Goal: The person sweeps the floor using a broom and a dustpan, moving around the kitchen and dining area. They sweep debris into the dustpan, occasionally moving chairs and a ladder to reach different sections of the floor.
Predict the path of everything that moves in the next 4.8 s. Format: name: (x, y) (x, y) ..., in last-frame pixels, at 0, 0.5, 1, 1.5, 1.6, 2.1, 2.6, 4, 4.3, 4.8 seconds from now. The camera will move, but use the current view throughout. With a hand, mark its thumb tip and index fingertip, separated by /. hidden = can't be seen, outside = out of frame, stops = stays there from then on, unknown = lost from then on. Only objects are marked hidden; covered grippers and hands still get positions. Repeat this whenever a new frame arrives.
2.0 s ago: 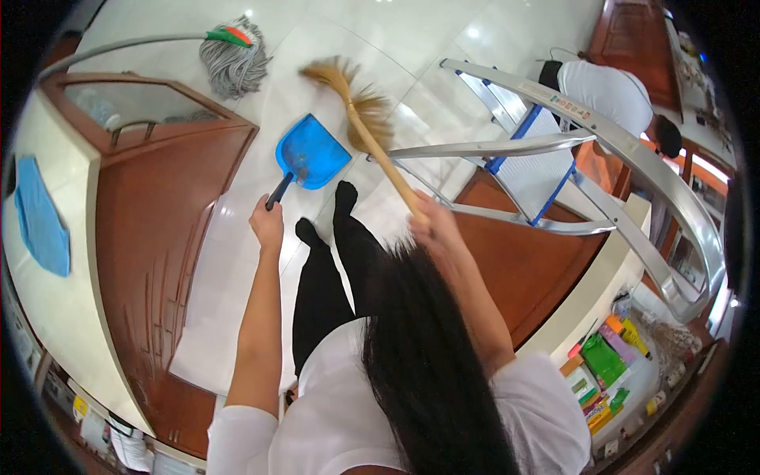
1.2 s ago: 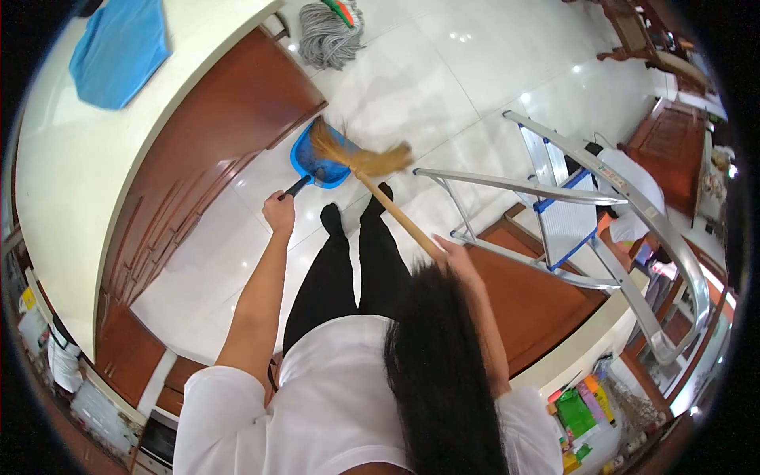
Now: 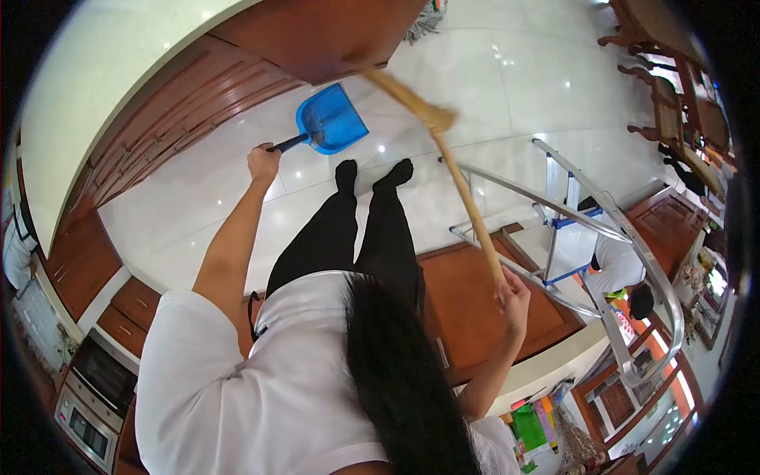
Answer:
straw broom with wooden handle: (442, 145) (341, 166) (479, 200) (593, 162) (609, 151) (639, 122) (620, 125) (665, 62) (674, 78) (663, 148)
blue dustpan with black handle: (329, 122) (310, 131) (329, 133) (449, 111) (479, 102) (570, 46) (588, 20) (628, 21) (639, 33) (642, 64)
left hand: (277, 151)/(272, 144) (265, 161)/(262, 153) (263, 160)/(262, 152) (358, 115)/(358, 107) (392, 95)/(391, 87) (521, 13)/(514, 5) outside outside (626, 1)/(625, 2) (640, 26)/(638, 26)
right hand: (498, 276)/(500, 263) (403, 249)/(399, 241) (504, 353)/(507, 339) (553, 270)/(546, 257) (566, 251)/(561, 241) (615, 167)/(610, 164) (617, 156)/(613, 155) (661, 64)/(660, 65) (670, 73)/(668, 75) (659, 138)/(657, 135)

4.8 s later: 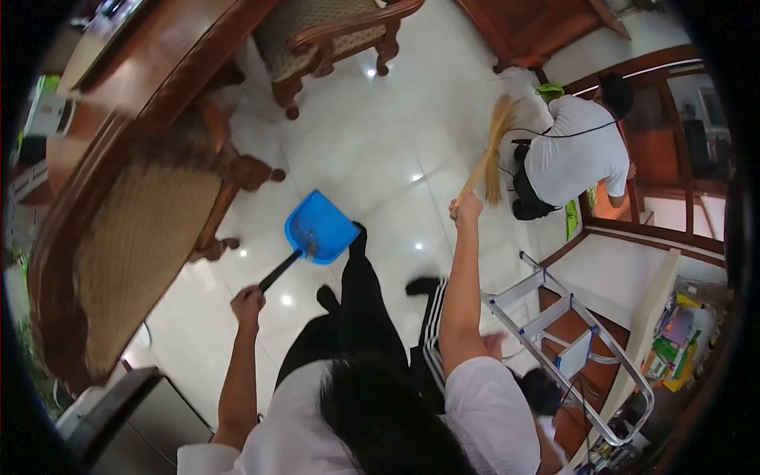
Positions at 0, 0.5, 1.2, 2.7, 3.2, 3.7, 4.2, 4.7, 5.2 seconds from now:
straw broom with wooden handle: (482, 166) (454, 105) (388, 184) (411, 226) (459, 283) (372, 285) (421, 306) (399, 314) (420, 319)
blue dustpan with black handle: (319, 230) (328, 183) (313, 205) (331, 234) (342, 234) (343, 235) (330, 236) (329, 238) (337, 238)
left hand: (257, 294)/(257, 288) (263, 263)/(260, 258) (250, 271)/(248, 263) (283, 269)/(282, 263) (284, 253)/(283, 246) (307, 244)/(306, 236) (283, 246)/(283, 238) (288, 246)/(284, 235) (293, 246)/(294, 238)
right hand: (467, 186)/(462, 191) (426, 126)/(430, 129) (409, 260)/(410, 250) (415, 304)/(422, 293) (441, 367)/(444, 360) (385, 359)/(388, 350) (398, 360)/(399, 355) (410, 438)/(411, 429) (416, 372)/(415, 367)

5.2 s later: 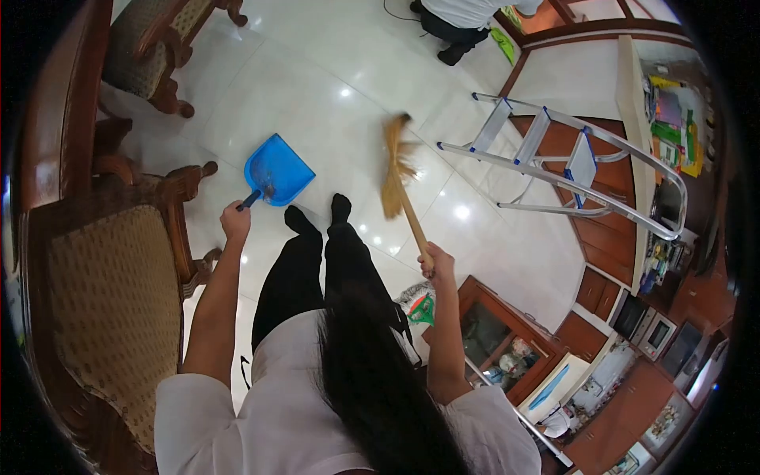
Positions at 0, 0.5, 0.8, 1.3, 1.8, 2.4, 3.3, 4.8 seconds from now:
straw broom with wooden handle: (403, 196) (459, 114) (390, 122) (427, 57) (379, 127) (432, 192) (361, 154) (281, 37)
blue dustpan with black handle: (277, 173) (293, 156) (312, 139) (308, 133) (306, 138) (287, 154) (279, 164) (261, 163)
left hand: (244, 208)/(241, 201) (251, 206)/(248, 200) (267, 183)/(263, 178) (262, 188)/(254, 186) (272, 183)/(266, 178) (248, 200)/(245, 194) (245, 203)/(239, 196) (268, 251)/(262, 252)
right hand: (432, 249)/(429, 245) (466, 159)/(463, 159) (417, 179)/(412, 179) (484, 127)/(482, 125) (449, 165)/(444, 160) (460, 234)/(454, 240) (400, 219)/(399, 218) (418, 34)/(415, 36)

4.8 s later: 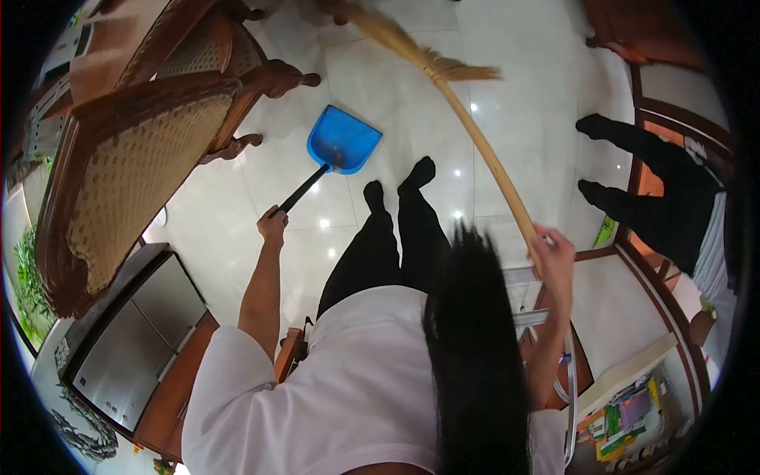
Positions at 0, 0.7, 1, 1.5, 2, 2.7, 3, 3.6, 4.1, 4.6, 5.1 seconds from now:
straw broom with wooden handle: (449, 95) (420, 162) (535, 143) (636, 50) hidden hidden hidden outside outside outside hidden
blue dustpan with black handle: (342, 142) (325, 159) (363, 127) (507, 20) outside outside outside (583, 2) outside outside hidden
left hand: (283, 212)/(279, 206) (286, 214)/(283, 209) (305, 179)/(301, 169) (442, 39)/(438, 34) outside outside (559, 1)/(553, 5) (584, 22)/(580, 28) (602, 1)/(596, 6) outside unknown
right hand: (530, 233)/(529, 226) (539, 314)/(535, 305) (587, 288)/(586, 276) (663, 161)/(661, 154) unknown

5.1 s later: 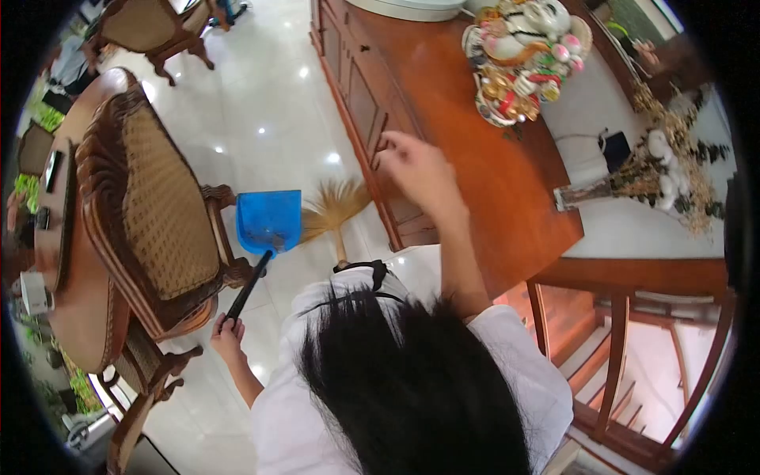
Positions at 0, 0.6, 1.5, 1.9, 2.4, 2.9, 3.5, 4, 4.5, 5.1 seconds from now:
straw broom with wooden handle: (337, 232) (337, 232) (337, 232) (338, 238) (343, 209) (317, 159) (304, 206) (284, 145) (240, 153) (272, 210)
blue dustpan with black handle: (268, 224) (332, 169) (330, 212) (320, 199) (280, 188) (268, 239) (275, 260) (276, 252) (272, 245) (271, 257)
small dark dried leaf: hidden (506, 131) (365, 184) (341, 203) (296, 185) (281, 234) (284, 254) (283, 245) (279, 239) (275, 249)
left hand: (232, 324)/(227, 316) (223, 259)/(222, 248) (191, 294)/(193, 281) (187, 306)/(188, 293) (196, 323)/(193, 316) (243, 340)/(239, 335) (280, 301)/(276, 300) (282, 302)/(279, 304) (273, 292)/(270, 293) (275, 287)/(273, 286)
right hand: (398, 163)/(402, 150) (508, 145)/(505, 132) (372, 184)/(371, 177) (374, 249)/(379, 246) (387, 236)/(386, 235) (351, 196)/(348, 198) (373, 225)/(371, 222) (290, 154)/(289, 161) (272, 173)/(274, 172) (354, 223)/(352, 222)

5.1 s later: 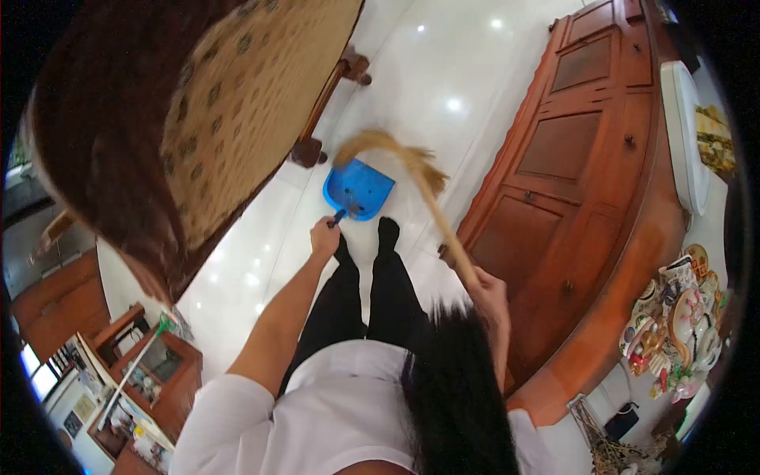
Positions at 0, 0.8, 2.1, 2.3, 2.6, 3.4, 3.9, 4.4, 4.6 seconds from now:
straw broom with wooden handle: (419, 180) (436, 213) (314, 275) (249, 278) (269, 292) (247, 285) (352, 300) (372, 293) (336, 274)
blue dustpan with black handle: (356, 191) (337, 207) (242, 269) (240, 271) (239, 271) (241, 270) (246, 269) (251, 262) (251, 261)
left hand: (334, 224)/(332, 219) (303, 260)/(302, 252) (235, 298)/(236, 290) (235, 297)/(236, 289) (227, 307)/(227, 297) (229, 304)/(230, 295) (229, 305)/(230, 297) (233, 299)/(233, 289) (232, 297)/(232, 287)
right hand: (471, 277)/(468, 267) (498, 311)/(498, 298) (334, 308)/(335, 306) (310, 329)/(315, 320) (376, 405)/(384, 388) (345, 375)/(349, 360) (379, 340)/(385, 331) (388, 339)/(389, 332) (379, 343)/(381, 335)

